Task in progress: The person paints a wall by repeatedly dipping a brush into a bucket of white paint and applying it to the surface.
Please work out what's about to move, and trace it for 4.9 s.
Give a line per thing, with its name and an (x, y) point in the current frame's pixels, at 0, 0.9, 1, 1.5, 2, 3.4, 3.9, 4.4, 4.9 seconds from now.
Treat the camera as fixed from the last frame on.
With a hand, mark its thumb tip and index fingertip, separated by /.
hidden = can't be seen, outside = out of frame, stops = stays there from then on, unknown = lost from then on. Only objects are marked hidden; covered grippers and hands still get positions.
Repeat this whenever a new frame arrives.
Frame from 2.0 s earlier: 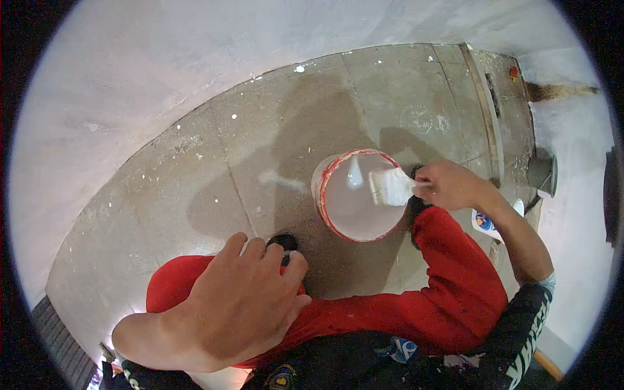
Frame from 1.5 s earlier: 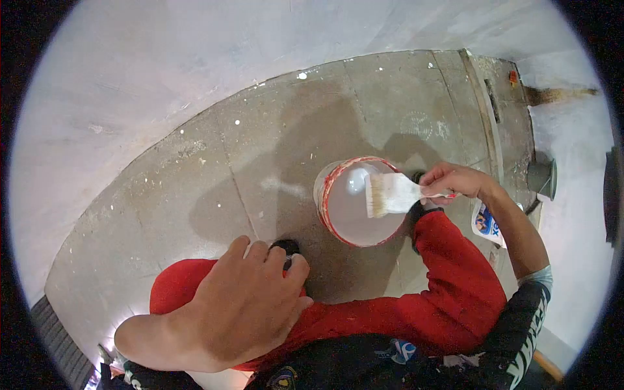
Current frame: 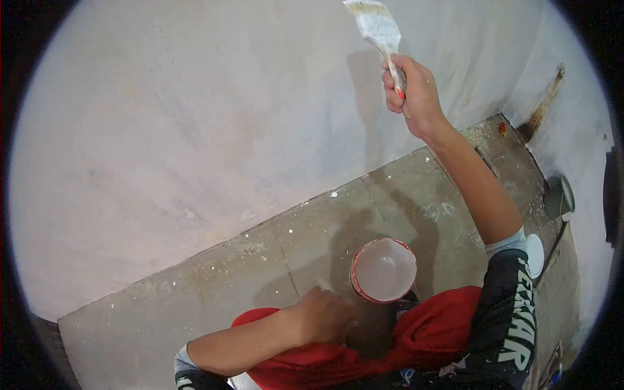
white paintbrush: (383, 37) (372, 37) (359, 68) (364, 130) (376, 112) (412, 52) (390, 149) (375, 86) (348, 107)
left hand: (355, 324)/(340, 311) (364, 303)/(348, 293) (361, 303)/(346, 293) (361, 302)/(346, 294) (361, 303)/(345, 294) (362, 302)/(346, 289) (362, 302)/(348, 287) (358, 302)/(344, 286) (362, 305)/(347, 292)
right hand: (395, 60)/(387, 72) (383, 52)/(385, 70) (370, 83)/(367, 96) (369, 132)/(371, 144) (384, 124)/(384, 134) (423, 58)/(419, 70) (394, 145)/(394, 155) (385, 97)/(383, 112) (355, 108)/(355, 118)

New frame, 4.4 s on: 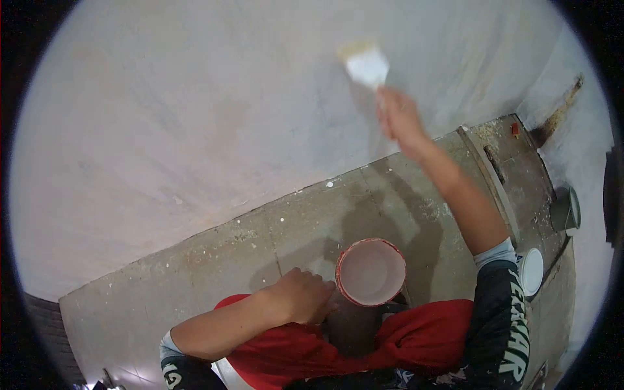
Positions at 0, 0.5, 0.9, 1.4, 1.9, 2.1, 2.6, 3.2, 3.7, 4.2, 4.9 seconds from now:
white paintbrush: (371, 72) (337, 95) (321, 125) (309, 87) (323, 151) (345, 179) (386, 214) (353, 231) (327, 226) (320, 204) (295, 292)
red-rimmed paint bucket: (371, 272) (371, 272) (371, 272) (371, 272) (371, 272) (371, 272) (366, 274) (329, 292) (312, 292) stops
left hand: (333, 308)/(322, 288) (336, 312)/(324, 295) (332, 310)/(321, 293) (332, 312)/(321, 294) (330, 314)/(318, 296) (332, 315)/(321, 297) (340, 319)/(327, 300) (295, 341)/(278, 324) (287, 363)/(271, 348) (258, 357)/(253, 333) (270, 368)/(271, 354)
right hand: (381, 86)/(379, 102) (345, 97)/(344, 108) (325, 140)/(327, 153) (313, 98)/(312, 115) (328, 158)/(329, 173) (353, 186)/(359, 200) (391, 221)/(385, 228) (355, 240)/(354, 247) (331, 239)/(331, 243) (327, 226)/(329, 219) (311, 300)/(322, 287)

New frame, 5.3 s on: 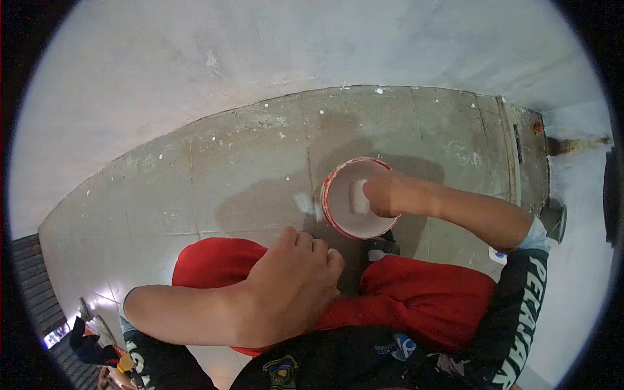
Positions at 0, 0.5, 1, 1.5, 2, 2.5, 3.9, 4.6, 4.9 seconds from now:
white paintbrush: (363, 196) (358, 197) (355, 197) (354, 196) (383, 188) (400, 184) outside hidden hidden
left hand: (330, 289)/(323, 258) (341, 275)/(331, 249) (337, 275)/(328, 249) (336, 276)/(329, 247) (338, 273)/(329, 249) (349, 269)/(337, 242) (395, 270)/(371, 249) (378, 224)/(365, 209) (374, 221)/(364, 209)
right hand: (380, 204)/(383, 201) (373, 208)/(367, 198) (372, 207)/(368, 203) (371, 205)/(373, 200) (403, 190)/(413, 197) (422, 181)/(425, 196) (494, 22)/(472, 25) unknown

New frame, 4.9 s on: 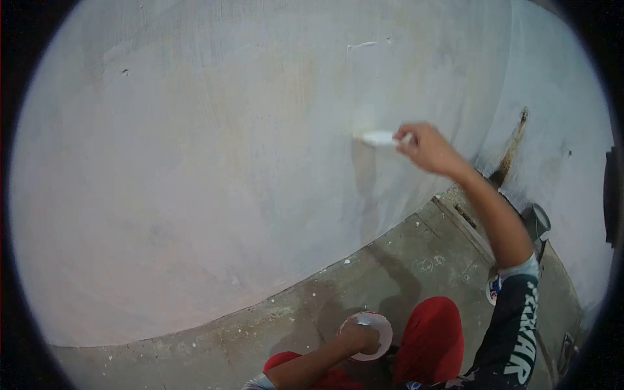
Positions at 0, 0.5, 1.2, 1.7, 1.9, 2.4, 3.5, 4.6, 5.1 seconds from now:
white paintbrush: (382, 138) (375, 47) (365, 71) (356, 90) (374, 0) (356, 175) (319, 24) (374, 330) (356, 327)
left hand: (375, 343)/(366, 340) (373, 340)/(366, 337) (379, 342)/(370, 338) (377, 343)/(370, 339) (378, 342)/(368, 338) (376, 344)/(370, 339) (378, 344)/(368, 339) (395, 388)/(390, 380) (392, 382)/(387, 375)
right hand: (400, 142)/(401, 136) (392, 58)/(397, 55) outside (375, 95)/(378, 90) (379, 1)/outside (372, 173)/(371, 169) (348, 27)/(354, 26) (391, 326)/(388, 324) (365, 334)/(357, 330)

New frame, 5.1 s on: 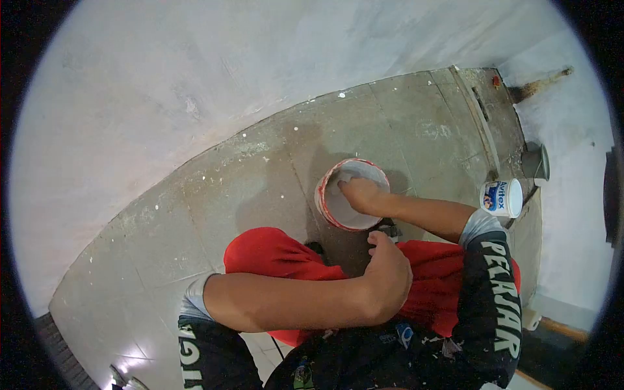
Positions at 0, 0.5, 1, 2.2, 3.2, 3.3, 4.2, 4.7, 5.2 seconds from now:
white paintbrush: (344, 180) (352, 195) (387, 189) hidden hidden hidden hidden hidden hidden
left hand: (389, 279)/(384, 265) (388, 278)/(382, 265) (381, 277)/(376, 263) (389, 241)/(377, 235) (261, 168)/(251, 169) (262, 166)/(252, 167) (264, 164)/(254, 163) (265, 167)/(254, 167) (270, 162)/(260, 163)
right hand: (355, 192)/(345, 184) (365, 192)/(367, 189) (408, 180)/(406, 188) unknown

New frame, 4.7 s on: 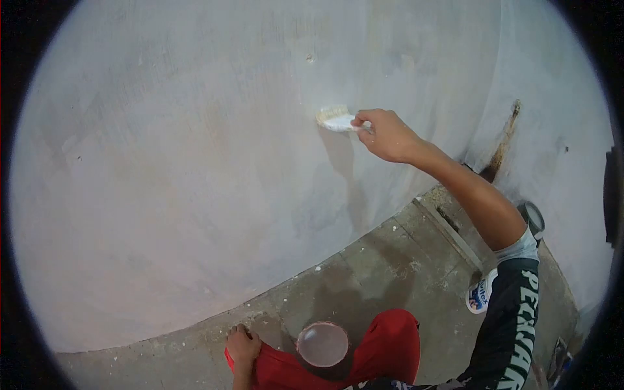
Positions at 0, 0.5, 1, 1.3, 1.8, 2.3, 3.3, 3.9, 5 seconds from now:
white paintbrush: (341, 122) (364, 100) (384, 83) (382, 100) (379, 128) hidden hidden (354, 8) hidden
left hand: (252, 332)/(246, 331) (255, 329)/(249, 329) (256, 329)/(251, 328) (261, 327)/(256, 327) (264, 325)/(257, 325) (263, 325)/(258, 325) (263, 328)/(258, 327) (266, 330)/(256, 328) (289, 343)/(284, 340)
right hand: (361, 115)/(358, 109) (358, 4)/outside (402, 86)/(399, 84) (408, 11)/(408, 11) (398, 122)/(397, 120) (406, 8)/(405, 4) outside (368, 14)/(371, 6) (250, 23)/(265, 13)

